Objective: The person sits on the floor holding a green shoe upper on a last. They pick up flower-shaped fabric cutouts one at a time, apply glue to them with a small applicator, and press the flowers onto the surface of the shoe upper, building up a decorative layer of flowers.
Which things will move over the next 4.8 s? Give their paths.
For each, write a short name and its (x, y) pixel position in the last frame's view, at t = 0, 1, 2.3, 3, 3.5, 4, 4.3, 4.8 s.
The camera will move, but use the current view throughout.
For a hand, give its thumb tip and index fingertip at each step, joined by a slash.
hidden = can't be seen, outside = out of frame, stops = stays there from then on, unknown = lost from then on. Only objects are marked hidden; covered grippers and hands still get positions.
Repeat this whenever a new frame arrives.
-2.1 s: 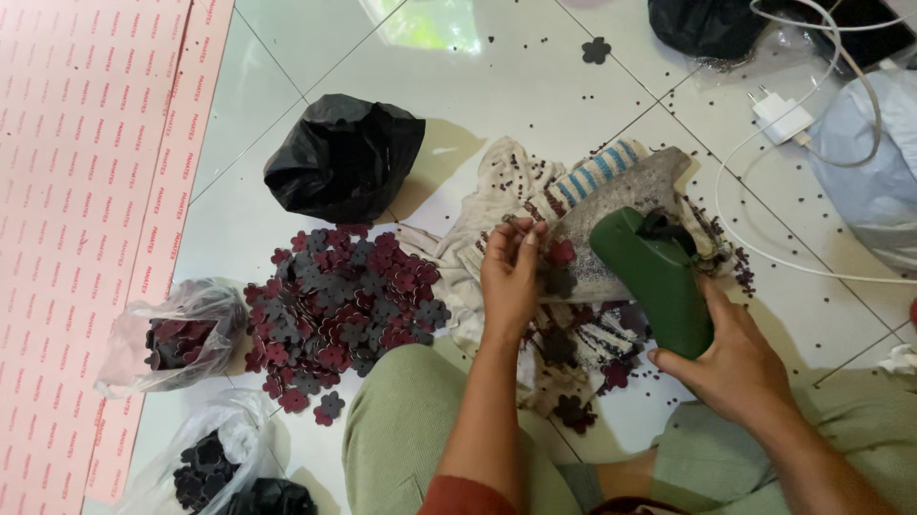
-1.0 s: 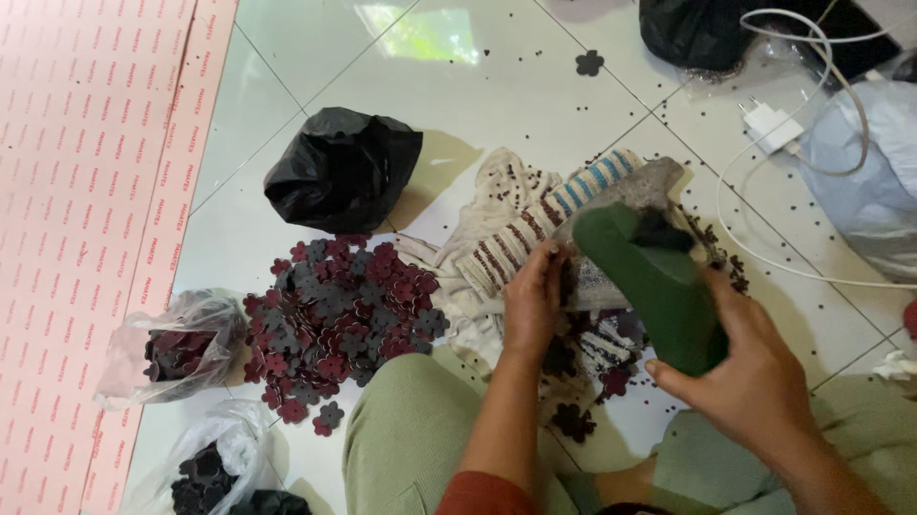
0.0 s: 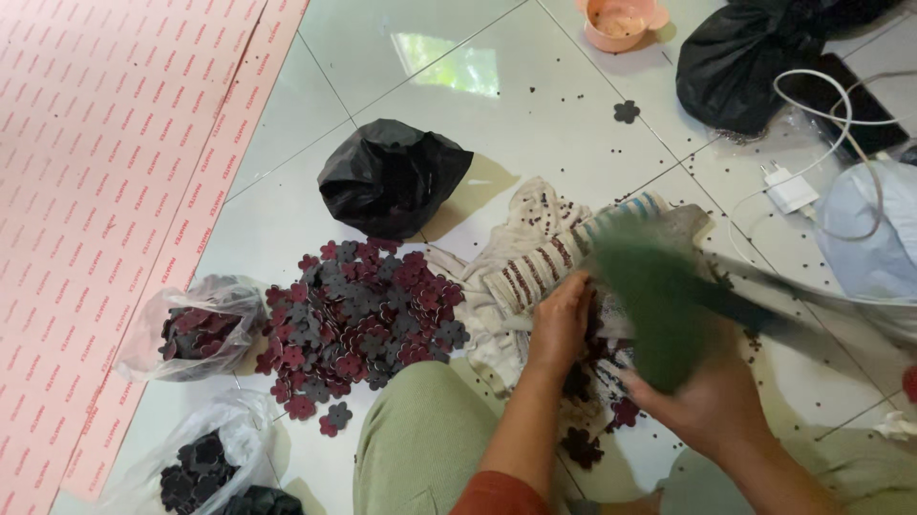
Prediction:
green plastic shoe last: (652, 300) (665, 310) (631, 286) (620, 291) (626, 292) (627, 292) (672, 272) (613, 288)
thin metal punch tool: hidden (586, 265) (559, 303) (512, 257) (520, 264) (551, 269) (562, 267) hidden
maroon flower cutout: hidden hidden (555, 316) (554, 279) (554, 279) (554, 279) hidden hidden
left hand: (585, 296)/(588, 283) (589, 272)/(590, 262) (558, 320)/(559, 295) (521, 261)/(523, 255) (533, 268)/(533, 262) (552, 279)/(556, 272) (568, 275)/(566, 265) (570, 280)/(575, 259)
right hand: (632, 384)/(673, 306) (662, 381)/(711, 288) (626, 349)/(670, 274) (614, 357)/(660, 277) (618, 360)/(666, 286) (624, 362)/(667, 285) (662, 364)/(709, 303) (617, 363)/(669, 279)

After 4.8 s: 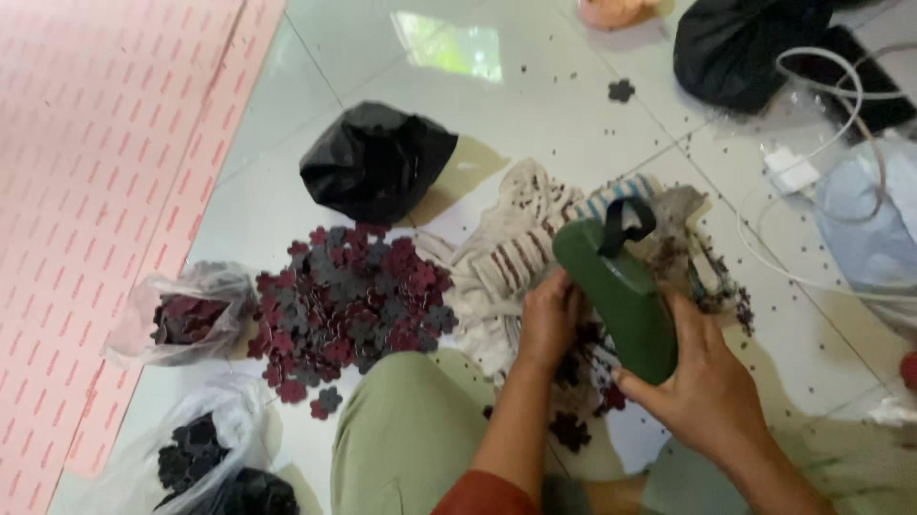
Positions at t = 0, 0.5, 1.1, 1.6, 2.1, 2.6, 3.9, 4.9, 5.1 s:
green plastic shoe last: (620, 299) (619, 288) (624, 279) (649, 313) (664, 283) (655, 280) (650, 292) (651, 292) (724, 281)
thin metal punch tool: hidden hidden hidden (574, 253) (578, 273) (460, 279) (534, 266) (570, 281) (576, 280)
maroon flower cutout: hidden hidden hidden hidden (576, 284) (424, 279) hidden hidden hidden
left hand: (577, 287)/(582, 266) (584, 291)/(587, 275) (591, 285)/(589, 282) (579, 261)/(580, 256) (578, 274)/(571, 261) (471, 298)/(459, 291) (549, 271)/(548, 263) (572, 293)/(574, 279) (577, 290)/(577, 279)
right hand: (624, 377)/(680, 290) (623, 378)/(672, 284) (632, 368)/(685, 282) (655, 393)/(697, 302) (651, 351)/(706, 289) (644, 351)/(696, 284) (637, 363)/(689, 289) (639, 367)/(690, 300) (678, 391)/(735, 327)

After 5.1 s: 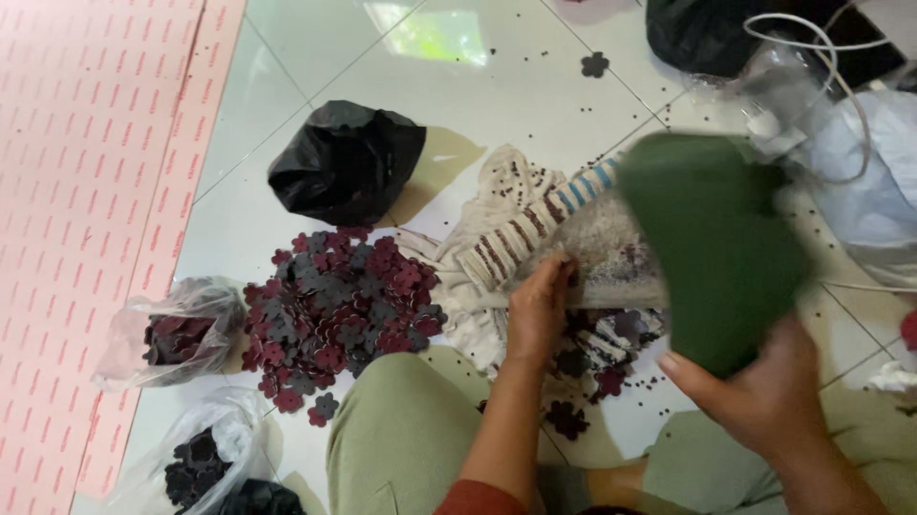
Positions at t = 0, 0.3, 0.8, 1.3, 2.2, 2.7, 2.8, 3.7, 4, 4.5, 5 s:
green plastic shoe last: (712, 250) (606, 283) (840, 309) (695, 254) (644, 298) (652, 270) (650, 271) (642, 267) stops
thin metal punch tool: (565, 262) (556, 273) (583, 252) (583, 251) (523, 247) (555, 253) (507, 256) (579, 313) (559, 271) (527, 254) (532, 261)
maroon flower cutout: (572, 273) (572, 273) (572, 273) (572, 273) (572, 273) (564, 267) (499, 264) hidden hidden hidden hidden
maroon and gray flower cutout: (570, 362) (570, 362) (570, 362) (570, 362) (570, 362) (570, 362) (570, 362) (573, 347) (566, 281) stops
left hand: (566, 271)/(566, 260) (567, 274)/(568, 263) (587, 269)/(583, 251) (587, 265)/(584, 251) (529, 245)/(536, 238) (558, 260)/(549, 254) (518, 264)/(502, 250) (582, 327)/(570, 321) (571, 274)/(564, 273) (536, 256)/(539, 248) (542, 264)/(542, 257)
right hand: (673, 365)/(727, 296) (619, 370)/(660, 273) (670, 369)/(707, 289) (667, 372)/(713, 280) (649, 374)/(689, 288) (642, 338)/(698, 254) (641, 339)/(698, 257) (635, 339)/(685, 254) (635, 342)/(686, 257) stops

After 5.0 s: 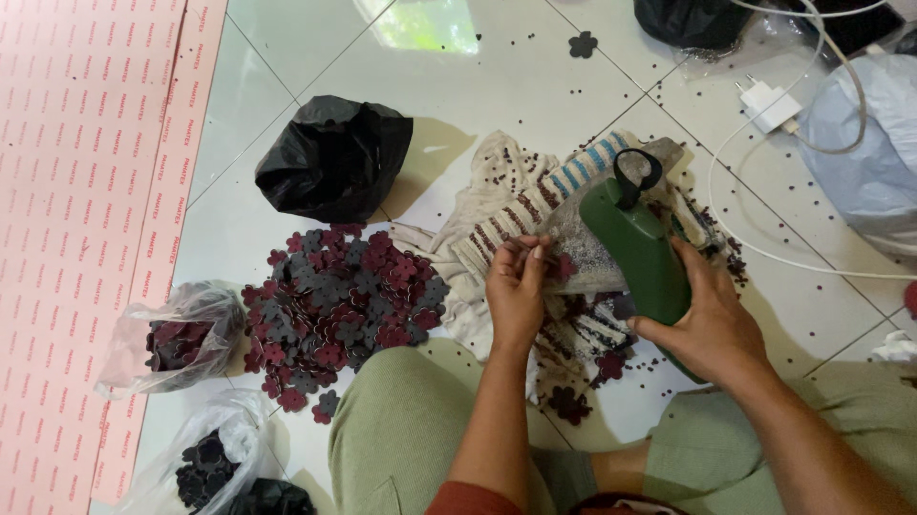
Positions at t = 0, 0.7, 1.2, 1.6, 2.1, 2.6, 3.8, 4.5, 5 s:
green plastic shoe last: (639, 255) (637, 254) (639, 252) (690, 226) (630, 256) (616, 250) (627, 259) (658, 269) (641, 243)
thin metal punch tool: (527, 248) (533, 246) (551, 251) (567, 250) (574, 248) (571, 246) hidden (507, 242) (501, 250)
maroon and gray flower cutout: (560, 266) (560, 266) (560, 266) (560, 266) (560, 266) (560, 266) (560, 266) (560, 266) (502, 259)
left hand: (537, 250)/(536, 243) (543, 251)/(544, 244) (558, 256)/(557, 246) (570, 258)/(566, 249) (580, 258)/(579, 239) (579, 253)/(578, 238) (586, 261)/(584, 249) (516, 241)/(518, 230) (506, 263)/(494, 250)
right hand: (631, 329)/(682, 237) (629, 329)/(683, 237) (630, 329)/(685, 236) (674, 341)/(731, 256) (626, 334)/(690, 239) (617, 332)/(671, 229) (648, 345)/(683, 254) (661, 347)/(704, 259) (650, 320)/(691, 233)

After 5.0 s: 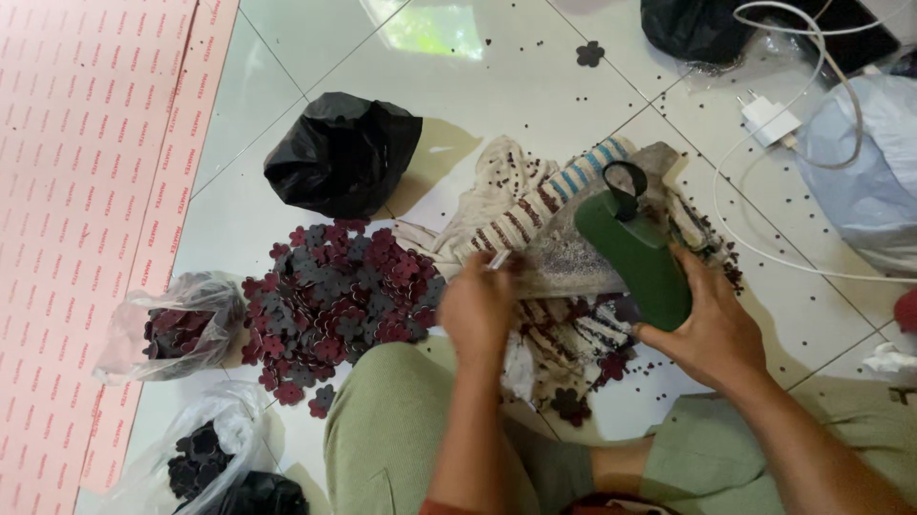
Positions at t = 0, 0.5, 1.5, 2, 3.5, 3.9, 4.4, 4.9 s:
thin metal punch tool: (499, 260) (504, 254) (514, 242) (557, 257) hidden (581, 296) (498, 242) (514, 249)
dark maroon flower cutout: (570, 406) (570, 405) (562, 269) (562, 271) hidden hidden hidden hidden
maroon flower cutout: (612, 366) (612, 366) (612, 366) (612, 366) (604, 368) (580, 307) (556, 264) (556, 264)
left hand: (503, 274)/(492, 260) (564, 388)/(565, 391) (522, 249)/(528, 237) (567, 276)/(552, 253) (593, 374)/(597, 374) (582, 311)/(573, 300) (509, 248)/(511, 240) (529, 253)/(521, 249)
right hand: (642, 335)/(685, 252) (637, 332)/(682, 240) (632, 337)/(671, 247) (633, 341)/(672, 248) (630, 337)/(668, 245) (632, 339)/(669, 248) stops

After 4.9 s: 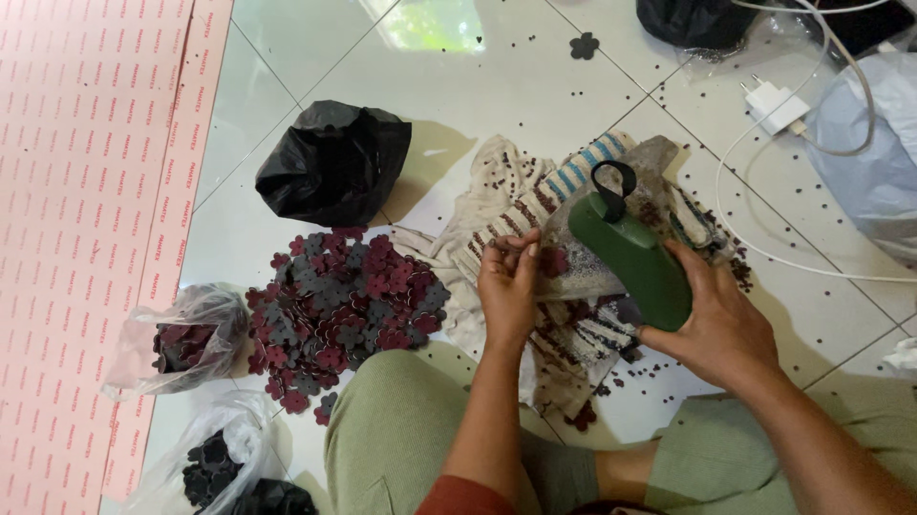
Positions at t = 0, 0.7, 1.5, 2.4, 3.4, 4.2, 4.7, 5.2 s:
green plastic shoe last: (633, 259) (633, 262) (649, 248) (776, 206) (613, 247) (652, 264) (639, 250) (637, 243)
thin metal punch tool: (516, 245) (524, 248) (555, 245) (576, 241) hidden (556, 240) (438, 280) hidden
maroon flower cutout: (552, 262) (552, 262) (552, 262) hidden hidden (553, 258) (400, 275) hidden
left hand: (530, 248)/(523, 244) (537, 252)/(536, 249) (560, 256)/(558, 243) (578, 256)/(576, 239) (573, 254)/(573, 249) (560, 257)/(548, 239) (454, 287)/(430, 272) (600, 412)/(595, 413)
right hand: (641, 339)/(677, 242) (642, 340)/(679, 243) (652, 332)/(704, 234) (651, 344)/(691, 280) (625, 333)/(671, 236) (646, 343)/(699, 267) (638, 332)/(695, 246) (634, 326)/(694, 241)

